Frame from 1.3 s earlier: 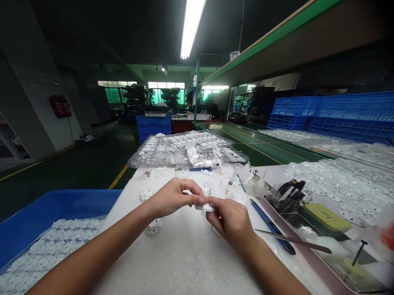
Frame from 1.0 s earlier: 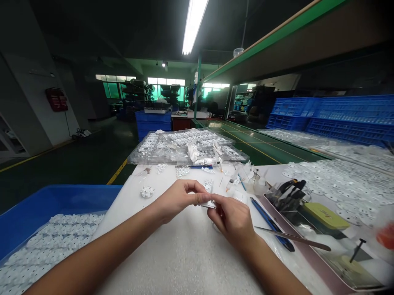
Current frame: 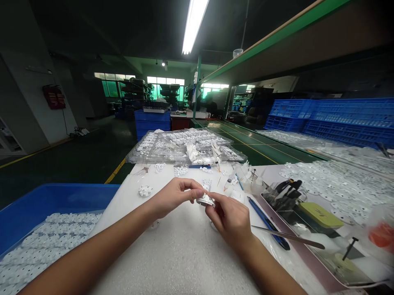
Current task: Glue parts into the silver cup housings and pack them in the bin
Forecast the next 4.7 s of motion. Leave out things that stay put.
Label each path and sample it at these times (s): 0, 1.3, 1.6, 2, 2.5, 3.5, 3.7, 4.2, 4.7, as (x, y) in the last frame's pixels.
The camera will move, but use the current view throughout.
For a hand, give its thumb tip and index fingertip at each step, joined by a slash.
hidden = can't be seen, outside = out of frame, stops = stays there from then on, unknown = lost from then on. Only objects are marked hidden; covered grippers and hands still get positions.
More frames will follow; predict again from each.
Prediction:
left hand: (206, 192)/(204, 198) (205, 192)/(206, 191) (204, 193)/(204, 193) (200, 188)/(200, 190) (198, 186)/(198, 187) (203, 191)/(201, 191) (204, 191)/(201, 192) (205, 192)/(200, 193) (205, 194)/(206, 190)

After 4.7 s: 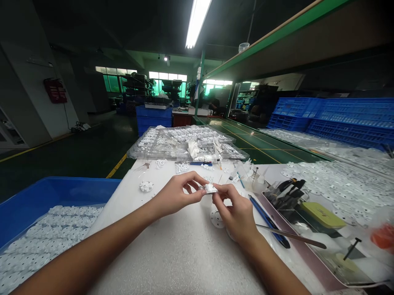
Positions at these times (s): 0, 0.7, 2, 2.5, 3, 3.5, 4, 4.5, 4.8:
silver cup housing with white top: (209, 189) (212, 189) (199, 212) (213, 215) (213, 204) (206, 197) (199, 200) (200, 201) (202, 197)
left hand: (208, 191)/(209, 187) (205, 181)/(205, 178) (223, 170)/(220, 168) (233, 174)/(230, 171) unknown
right hand: (215, 194)/(214, 189) (215, 187)/(215, 190) (205, 208)/(202, 209) (230, 218)/(211, 208) (223, 202)/(211, 199) (211, 191)/(209, 196) (208, 201)/(205, 197) (208, 203)/(205, 200) (209, 200)/(207, 203)

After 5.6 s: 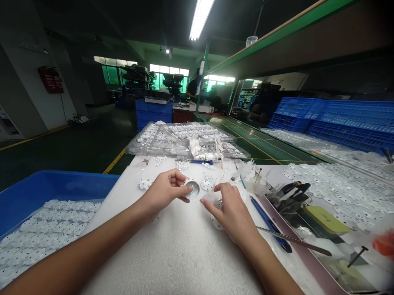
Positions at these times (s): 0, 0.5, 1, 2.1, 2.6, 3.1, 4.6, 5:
silver cup housing with white top: (191, 190) (196, 202) (198, 204) (199, 207) (199, 208) (194, 197) (194, 200) (192, 196)
translucent glue squeeze bottle: (216, 201) (239, 189) (246, 204) (241, 207) (240, 206) (247, 189) (203, 201) (203, 201)
thin applicator stick: hidden hidden hidden hidden hidden hidden (258, 168) (271, 163)
left hand: (196, 188)/(187, 183) (200, 200)/(192, 198) (202, 202)/(196, 199) (203, 206)/(197, 203) (204, 207)/(197, 204) (199, 196)/(192, 193) (199, 197)/(193, 196) (196, 193)/(190, 191)
right hand: (206, 198)/(215, 195) (235, 189)/(238, 179) (244, 198)/(248, 191) (239, 202)/(244, 201) (239, 202)/(246, 202) (250, 187)/(250, 183) (263, 169)/(261, 170) (290, 160)/(285, 157)

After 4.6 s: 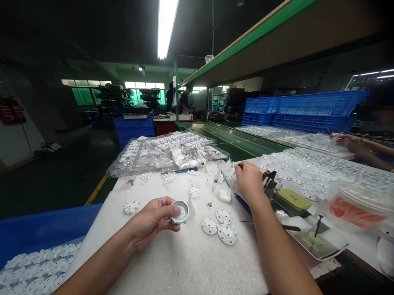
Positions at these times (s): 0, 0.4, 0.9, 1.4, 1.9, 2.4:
thin applicator stick: (234, 166) (234, 163) (186, 189) (186, 190) (231, 166) (245, 166)
right hand: (238, 166)/(237, 167) (246, 158)/(243, 156) (201, 179)/(198, 180) (200, 182)/(198, 182) (239, 158)/(237, 157) (253, 160)/(249, 162)

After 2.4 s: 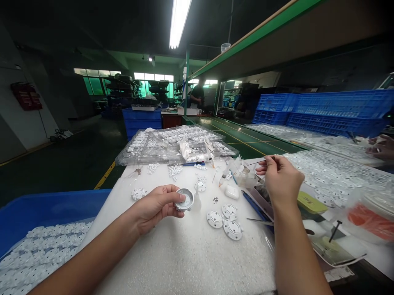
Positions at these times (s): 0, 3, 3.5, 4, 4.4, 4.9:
silver cup housing with white top: (184, 199) (185, 201) (185, 201) (181, 195) (182, 188) (172, 186)
left hand: (188, 196)/(184, 193) (189, 199)/(183, 196) (190, 199)/(183, 196) (186, 192)/(179, 189) (185, 185)/(176, 184) (182, 185)/(176, 182)

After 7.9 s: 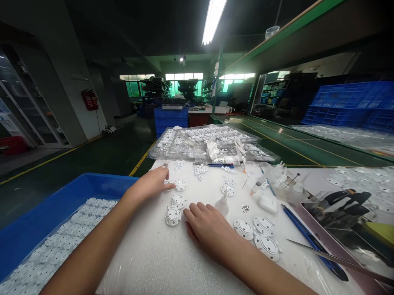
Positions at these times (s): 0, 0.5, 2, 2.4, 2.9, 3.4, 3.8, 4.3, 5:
silver cup housing with white top: (179, 201) (182, 196) (198, 208) (214, 194) (212, 193) (214, 191) (215, 188) stops
left hand: (177, 187)/(170, 183) (186, 205)/(187, 193) (188, 168)/(184, 166) (207, 188)/(205, 183) (210, 190)/(206, 185) (211, 188)/(208, 188) (213, 196)/(214, 186) (207, 193)/(215, 185) (204, 188)/(208, 188)
right hand: (192, 224)/(190, 222) (195, 211)/(192, 193) (201, 211)/(193, 203) (211, 196)/(210, 189) (209, 195)/(208, 188) (208, 192)/(210, 187) (211, 188)/(214, 184) (209, 193)/(213, 183) (213, 199)/(221, 181)

